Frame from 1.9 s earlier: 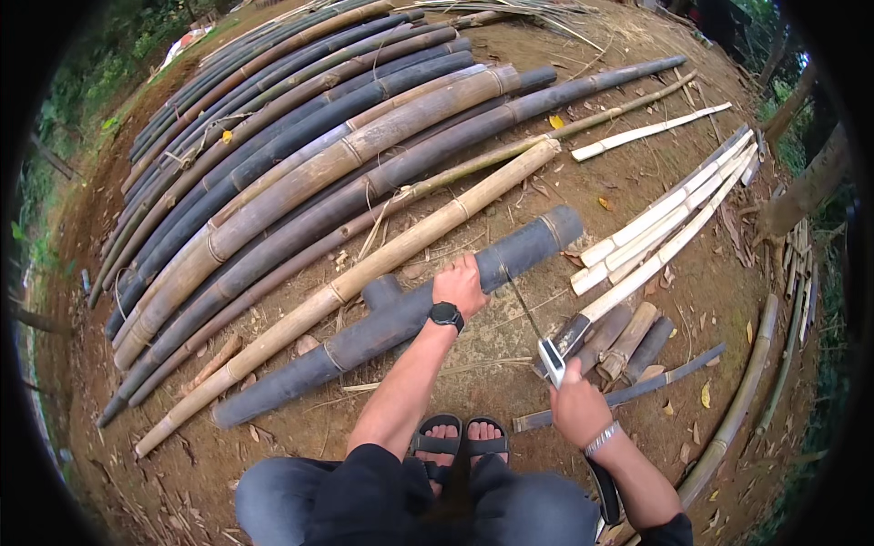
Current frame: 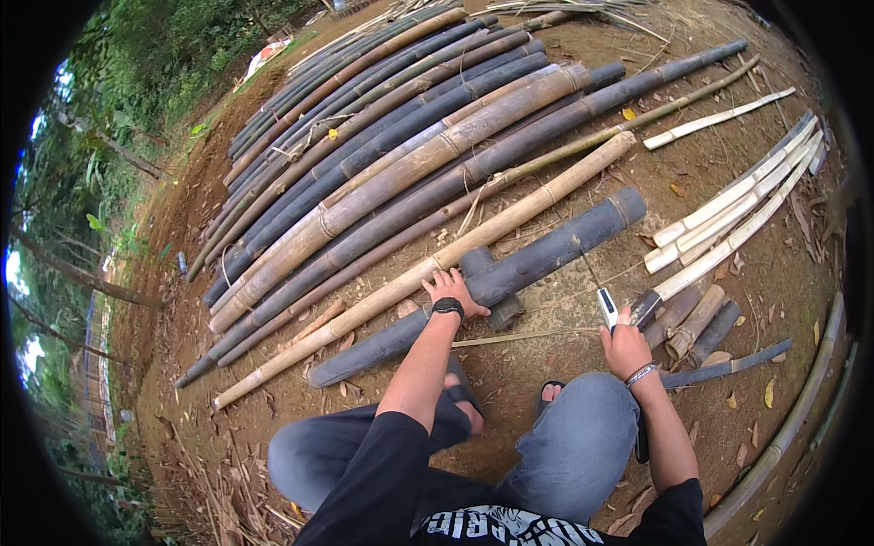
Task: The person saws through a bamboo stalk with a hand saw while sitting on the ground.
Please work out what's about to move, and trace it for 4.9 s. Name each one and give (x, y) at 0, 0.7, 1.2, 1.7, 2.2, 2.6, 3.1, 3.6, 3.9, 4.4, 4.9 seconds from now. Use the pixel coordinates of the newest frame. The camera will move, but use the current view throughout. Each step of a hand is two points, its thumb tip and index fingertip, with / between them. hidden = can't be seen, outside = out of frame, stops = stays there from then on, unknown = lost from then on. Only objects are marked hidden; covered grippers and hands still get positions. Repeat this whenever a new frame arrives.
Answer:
thick dark bamboo stalk: (485, 287) (494, 285) (489, 293) (490, 294) (497, 292) (486, 292) (497, 295) (498, 295) (506, 291) (499, 288) (493, 287)
hand saw with white and black handle: (608, 308) (616, 314) (627, 339) (617, 310) (610, 281) (625, 320) (619, 279) (619, 272) (621, 278) (639, 308) (627, 298)
left hand: (487, 316)/(452, 268) (555, 275)/(539, 250) (553, 276)/(535, 251) (558, 276)/(538, 251) (566, 279)/(543, 254) (560, 276)/(537, 252) (572, 273)/(550, 250) (573, 271)/(552, 249) (573, 271)/(551, 249) (568, 270)/(546, 249) (568, 267)/(545, 245)
right hand: (603, 329)/(623, 317) (613, 343)/(633, 332) (618, 349)/(637, 338) (620, 331)/(637, 314) (621, 319)/(637, 307) (621, 333)/(642, 310) (624, 309)/(641, 292) (627, 304)/(642, 286) (627, 300)/(643, 284) (630, 309)/(646, 284) (627, 312)/(642, 291)

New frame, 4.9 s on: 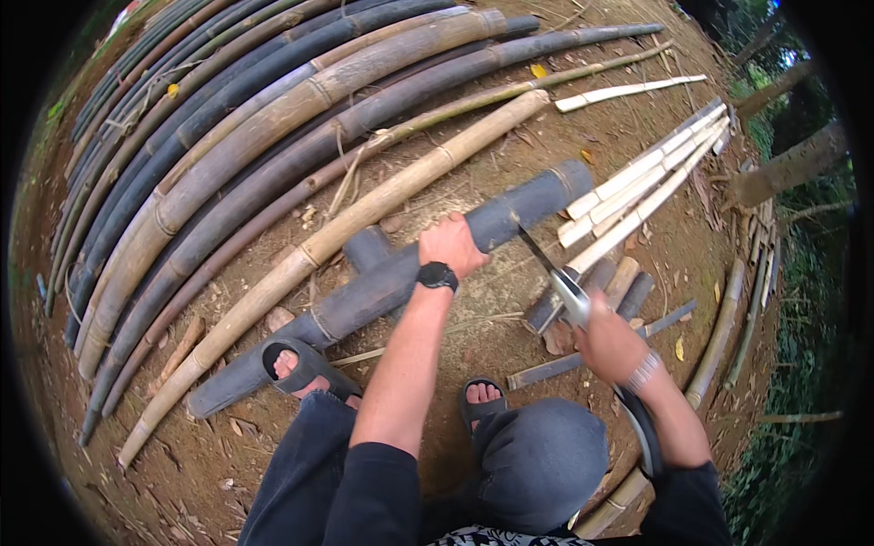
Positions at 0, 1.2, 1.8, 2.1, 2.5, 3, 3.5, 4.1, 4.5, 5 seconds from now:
hand saw with white and black handle: (571, 296) (564, 316) (560, 301) (557, 288) (544, 272) (533, 287) (560, 313) (569, 291) (563, 266) (571, 276)
left hand: (490, 253)/(458, 225) (486, 247)/(446, 223) (488, 239)/(446, 216) (489, 238)/(448, 217) (489, 236)/(450, 215) (483, 253)/(443, 214) (486, 247)/(449, 218) (492, 246)/(458, 219) stops
right hand: (574, 314)/(588, 288) (563, 326)/(576, 309) (561, 318)/(576, 298) (560, 316)/(576, 298) (555, 310)/(571, 289) (532, 313)/(552, 296) (556, 329)/(576, 311) (565, 307)/(582, 292) (568, 299)/(586, 273) (572, 292)/(585, 269)

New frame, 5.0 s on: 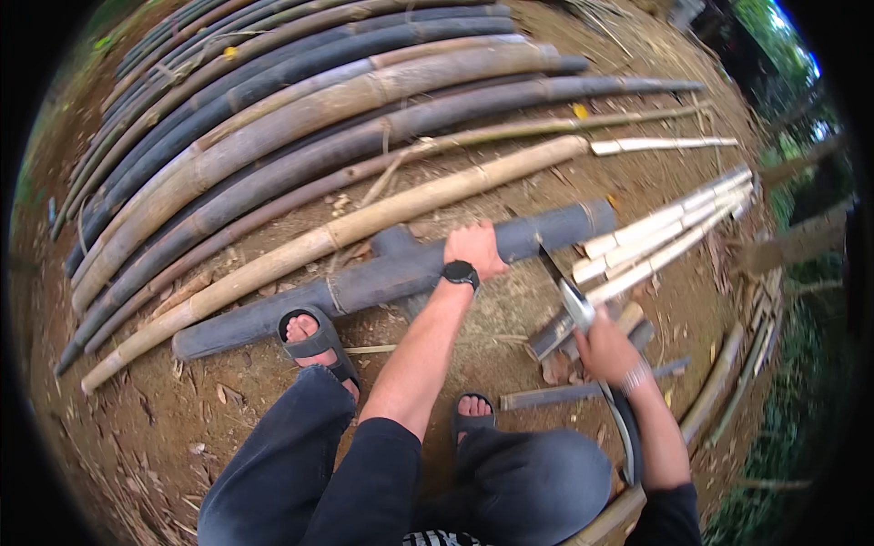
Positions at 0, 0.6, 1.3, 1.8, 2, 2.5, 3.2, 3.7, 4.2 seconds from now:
thick dark bamboo stalk: (400, 276) (423, 275) (408, 272) (411, 267) (414, 268) (427, 245) (438, 214) (431, 207) (435, 240)
hand saw with white and black handle: (576, 304) (570, 295) (555, 292) (565, 318) (554, 350) (529, 349) (540, 298) (546, 287) (548, 331)
left hand: (508, 266)/(481, 235) (516, 272)/(490, 240) (508, 267)/(483, 233) (507, 275)/(482, 241) (501, 279)/(473, 244) (485, 257)/(459, 219) (458, 231)/(445, 196) (449, 213)/(439, 198) (475, 253)/(451, 215)
right hand: (575, 320)/(590, 300) (569, 323)/(583, 308) (567, 325)/(584, 300) (560, 358)/(579, 341) (552, 379)/(570, 363) (525, 372)/(539, 362) (540, 348)/(544, 317) (542, 319)/(550, 302) (551, 359)/(556, 348)

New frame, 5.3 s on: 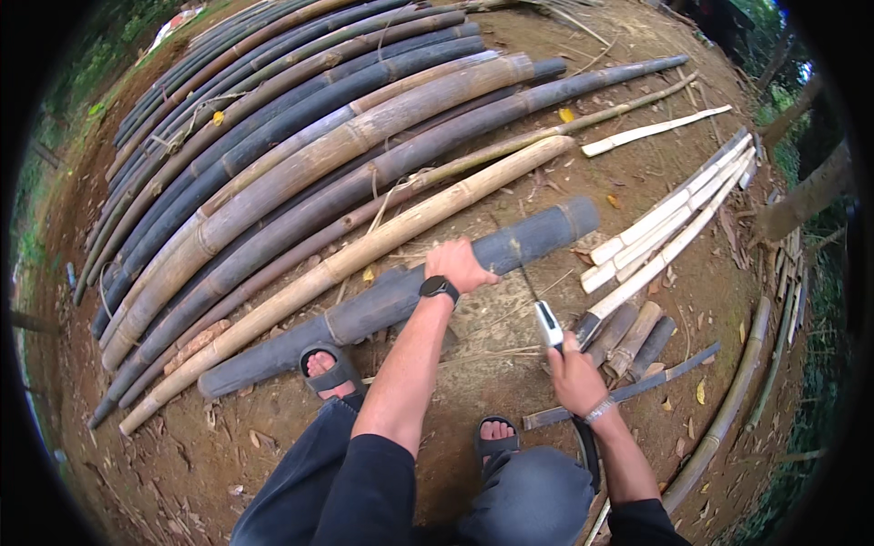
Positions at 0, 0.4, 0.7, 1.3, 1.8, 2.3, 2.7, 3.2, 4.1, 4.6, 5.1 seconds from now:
thick dark bamboo stalk: (399, 296) (385, 303) (385, 320) (393, 314) (403, 303) (399, 288) (404, 288) (392, 293) (410, 292) (398, 293) (396, 293)
hand saw with white and black handle: (548, 324) (551, 336) (555, 333) (556, 321) (558, 333) (552, 340) (564, 336) (557, 346) (549, 303) (557, 334) (558, 335)
left hand: (500, 282)/(466, 255) (476, 296)/(436, 254) (484, 303)/(447, 278) (493, 291)/(455, 263) (494, 292)/(471, 260) (482, 276)/(459, 245) (490, 279)/(461, 250) (484, 277)/(456, 248) (497, 278)/(465, 251) (492, 274)/(460, 246) (489, 276)/(457, 249)
right hand: (551, 348)/(563, 333) (554, 358)/(560, 342) (558, 357)/(562, 344) (561, 345)/(565, 328) (554, 357)/(562, 339) (559, 369)/(570, 352) (559, 359)/(573, 343) (551, 354)/(565, 345) (552, 336)/(568, 328) (556, 350)/(571, 331) (552, 348)/(570, 338)

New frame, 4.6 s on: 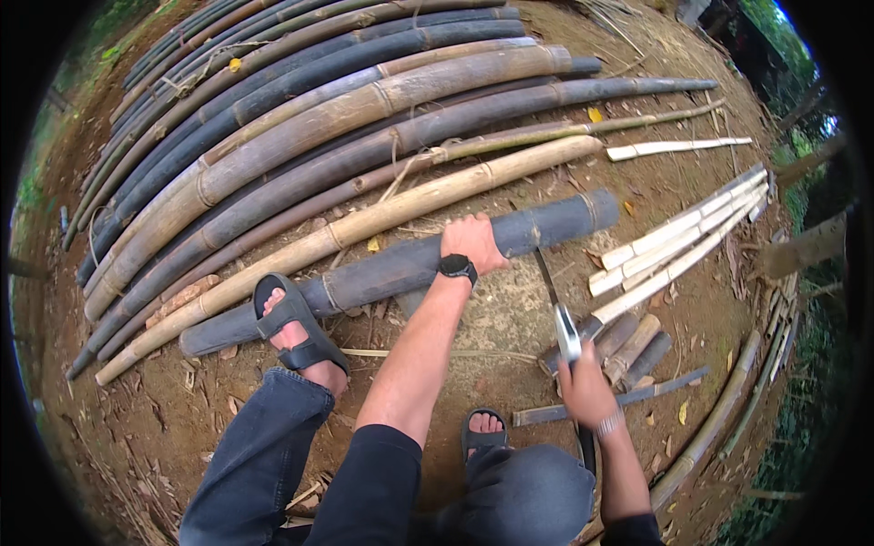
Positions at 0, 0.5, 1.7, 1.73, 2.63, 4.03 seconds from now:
thick dark bamboo stalk: (406, 268) (403, 267) (409, 267) (419, 270) (422, 245) (431, 254)
hand saw with white and black handle: (565, 332) (567, 333) (564, 312) (565, 298) (532, 309) (539, 340)
left hand: (505, 260)/(476, 228) (502, 262)/(472, 230) (511, 269)/(484, 234) (517, 273)/(491, 238) (494, 254)/(457, 214) (474, 274)/(441, 222)
right hand: (563, 348)/(580, 331) (561, 346)/(578, 338) (567, 337)/(585, 317) (567, 327)/(585, 309) (529, 342)/(544, 333) (562, 421)/(534, 369)

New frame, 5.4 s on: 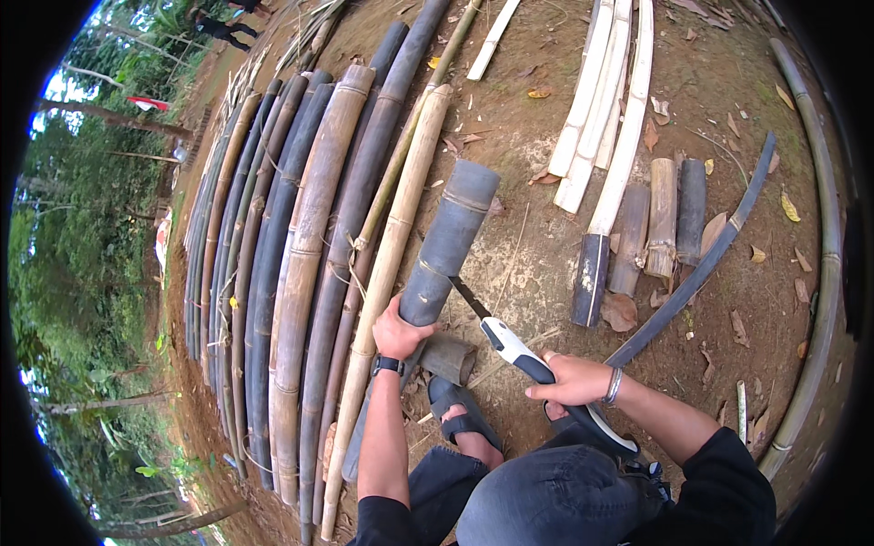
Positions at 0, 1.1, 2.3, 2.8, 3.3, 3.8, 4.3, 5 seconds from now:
thick dark bamboo stalk: (407, 321) (405, 321) (392, 311) (410, 323) (406, 329) (406, 331) (410, 335) (414, 354)
hand saw with white and black handle: (505, 341) (512, 336) (491, 311) (502, 323) (511, 279) (513, 277) (521, 282) (550, 302)
left hand: (439, 326)/(404, 296) (434, 311)/(397, 289) (420, 304)/(378, 278) (431, 323)/(414, 299) (443, 302)/(406, 284) (440, 301)/(407, 283) (446, 311)/(419, 292) (441, 282)/(424, 281)
right hand: (530, 393)/(549, 382) (532, 364)/(551, 349) (519, 337)/(523, 307) (533, 353)/(534, 321) (536, 306)/(532, 282) (536, 302)/(529, 278) (543, 310)/(539, 286) (563, 329)/(566, 310)

